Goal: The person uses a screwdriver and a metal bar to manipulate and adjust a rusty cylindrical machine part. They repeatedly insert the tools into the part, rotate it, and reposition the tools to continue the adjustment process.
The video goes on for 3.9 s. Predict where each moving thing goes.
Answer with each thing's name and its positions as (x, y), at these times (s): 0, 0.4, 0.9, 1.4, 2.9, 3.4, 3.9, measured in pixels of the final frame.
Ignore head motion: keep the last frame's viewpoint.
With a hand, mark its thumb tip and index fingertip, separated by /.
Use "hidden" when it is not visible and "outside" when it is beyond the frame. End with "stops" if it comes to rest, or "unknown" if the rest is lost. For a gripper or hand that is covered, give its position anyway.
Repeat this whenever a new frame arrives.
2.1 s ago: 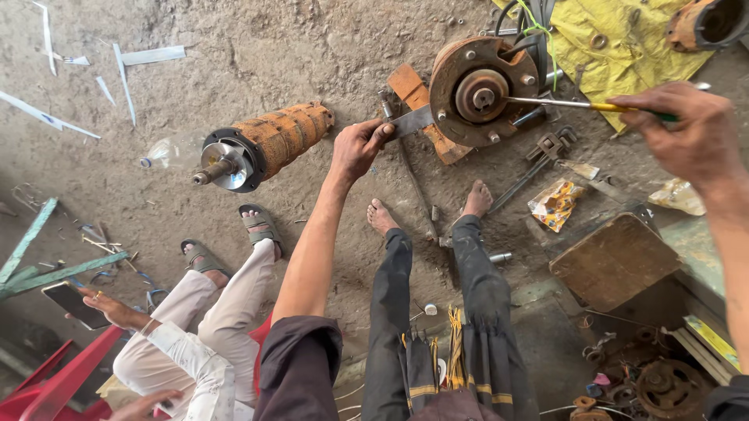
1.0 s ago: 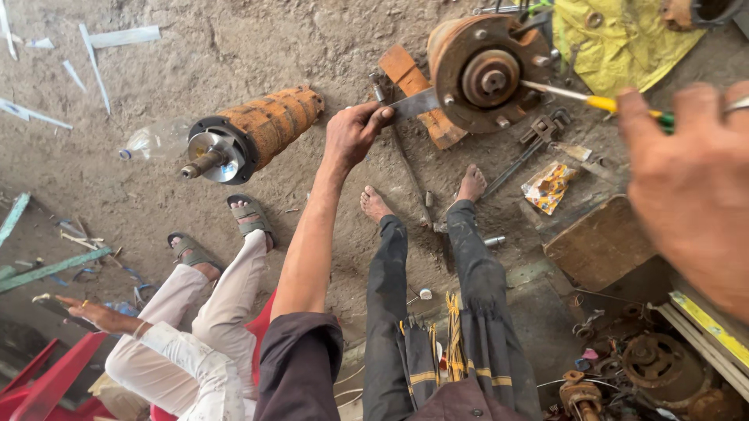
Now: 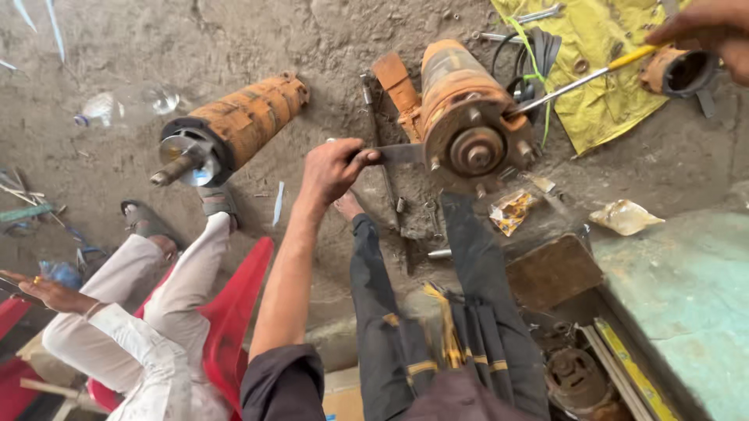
yellow and green screwdriver: (614, 66) (663, 99) (586, 152) (527, 164) (524, 154) (519, 155) (531, 150)
flat metal blade with green grip: (398, 154) (384, 165) (340, 173) (363, 174) (412, 237) (401, 232) (419, 230)
left hand: (378, 152)/(359, 154) (370, 161)/(337, 167) (345, 170)/(321, 176) (357, 168)/(329, 171) (394, 295)/(380, 289) (384, 275)/(372, 268) (403, 277)/(388, 268)
right hand: (665, 26)/(651, 9) (660, 93)/(646, 79) (638, 162)/(623, 143) (551, 164)/(545, 152) (539, 154)/(538, 146) (537, 157)/(536, 150) (545, 149)/(544, 145)

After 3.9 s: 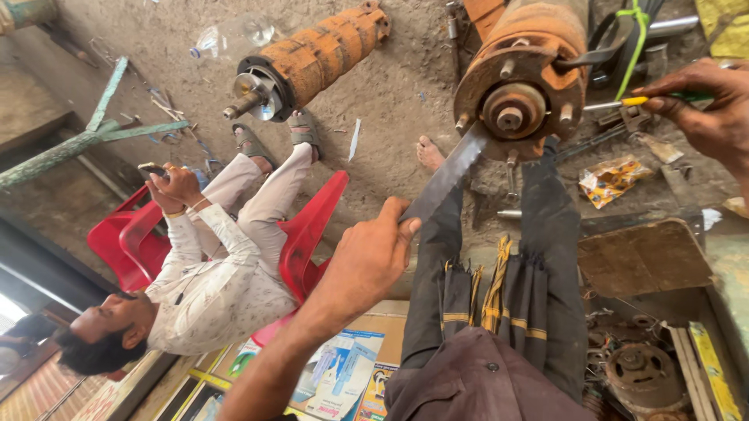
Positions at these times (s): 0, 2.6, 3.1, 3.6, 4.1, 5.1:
yellow and green screwdriver: (626, 103) hidden (701, 260) (703, 221) (647, 219) (669, 239)
flat metal blade with green grip: (442, 181) (475, 98) (463, 95) (467, 89) (466, 90) (467, 98)
left hand: (416, 223)/(407, 213) (453, 77)/(447, 77) (442, 74)/(425, 84) (443, 74)/(430, 78) (442, 75)/(432, 81) (446, 81)/(432, 91)
right hand: (646, 102)/(646, 98) outside (721, 311)/(708, 311) (723, 272)/(726, 260) (662, 256)/(658, 237) (655, 261)/(670, 258)

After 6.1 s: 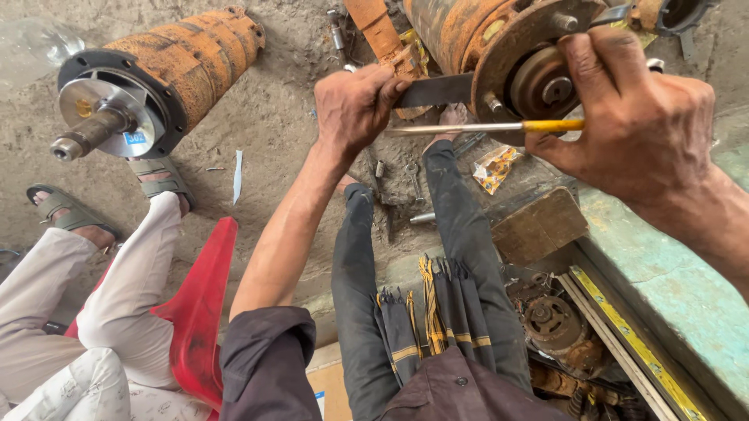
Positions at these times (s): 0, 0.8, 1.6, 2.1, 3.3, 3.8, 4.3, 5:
yellow and green screwdriver: (527, 125) (706, 176) (638, 122) (620, 157) (526, 150) (450, 198) (472, 143) (449, 146)
flat metal blade with green grip: (433, 91) (364, 131) (404, 203) (462, 174) (410, 201) (437, 173) (467, 144) hidden
round rusty metal cap: (547, 85) (646, 172) (653, 124) (638, 154) hidden (565, 72) stops
left hand: (409, 78)/(388, 89) (319, 139)/(311, 147) (391, 211)/(377, 235) (451, 190)/(435, 197) (403, 213)/(389, 221) (448, 196)/(438, 193) (363, 231)/(359, 225) (360, 246)/(357, 244)
right hand: (518, 136)/(580, 36) (639, 200)/(645, 154) (663, 146)/(619, 113) (645, 176)/(605, 148) (529, 126)/(529, 130) (453, 185)/(445, 191) (465, 132)/(463, 129) (467, 213)/(455, 205)

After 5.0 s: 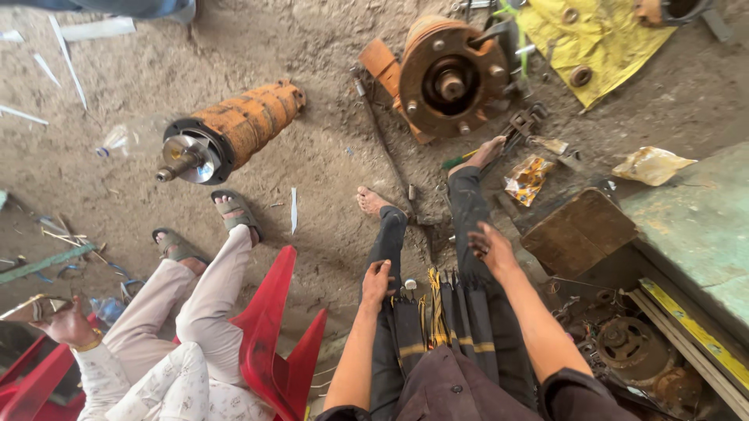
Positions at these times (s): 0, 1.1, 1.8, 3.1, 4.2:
left hand: (391, 257)/(390, 257) (368, 223)/(371, 216) (238, 319)/(234, 308) (306, 191)/(293, 154) (404, 117)/(396, 89)
right hand: (484, 218)/(475, 213) (637, 228)/(628, 217) (468, 325)/(461, 312) (551, 312)/(551, 296) (562, 87)/(563, 96)

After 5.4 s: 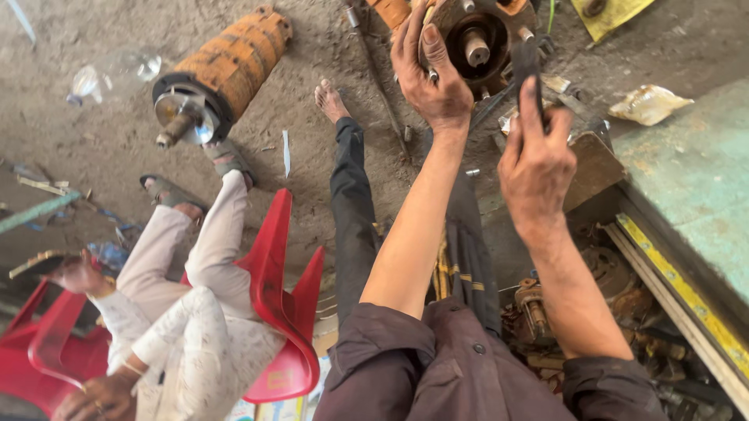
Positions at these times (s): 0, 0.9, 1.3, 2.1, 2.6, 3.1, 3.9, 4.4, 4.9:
flat metal blade with green grip: (528, 76) (519, 78) (517, 94) (530, 75) (534, 65) (534, 65) (602, 256) (639, 189) hidden
left hand: (432, 34)/(425, 12) (428, 33)/(425, 12) (429, 37)/(428, 17) (424, 38)/(422, 11) (420, 40)/(418, 14) (419, 34)/(418, 7) (432, 32)/(422, 6) (421, 26)/outside (400, 39)/(401, 11)
right hand: (513, 124)/(529, 83) (505, 123)/(517, 83) (505, 125)/(520, 87) (508, 123)/(530, 84) (508, 117)/(530, 76) (523, 119)/(536, 74) (594, 275)/(615, 252) (637, 210)/(648, 182) (555, 48)/(571, 59)

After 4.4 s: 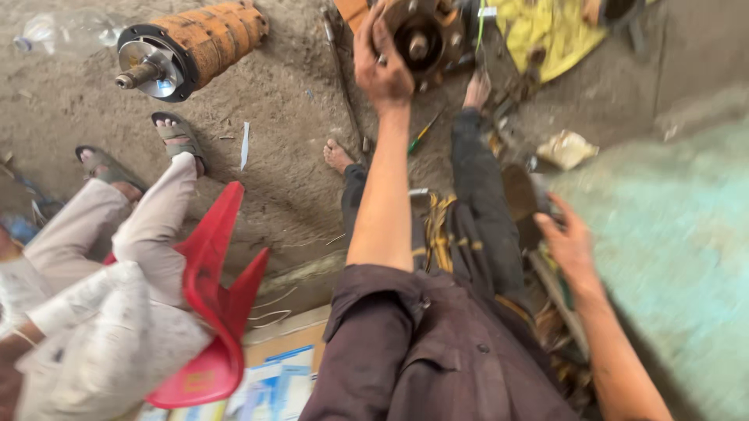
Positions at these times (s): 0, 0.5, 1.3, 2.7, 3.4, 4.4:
flat metal blade with green grip: (544, 205) hidden hidden (485, 57) (591, 146) (548, 210)
dull steel sleeve: hidden hidden (461, 30) (443, 97) (537, 139) (482, 175)
shiny steel sleeve: hidden (485, 11) (485, 11) (478, 28) (565, 128) (568, 168)
left hand: (379, 28)/(380, 8) (359, 35)/(364, 15) (359, 181)/(330, 168) (459, 90)/(453, 91) (548, 120)/(554, 133) (504, 176)/(492, 163)
right hand: (541, 221)/(551, 200) (489, 83)/(501, 94) (477, 15)/(502, 17) (484, 15)/(480, 4) (553, 140)/(581, 122) (581, 157)/(549, 152)

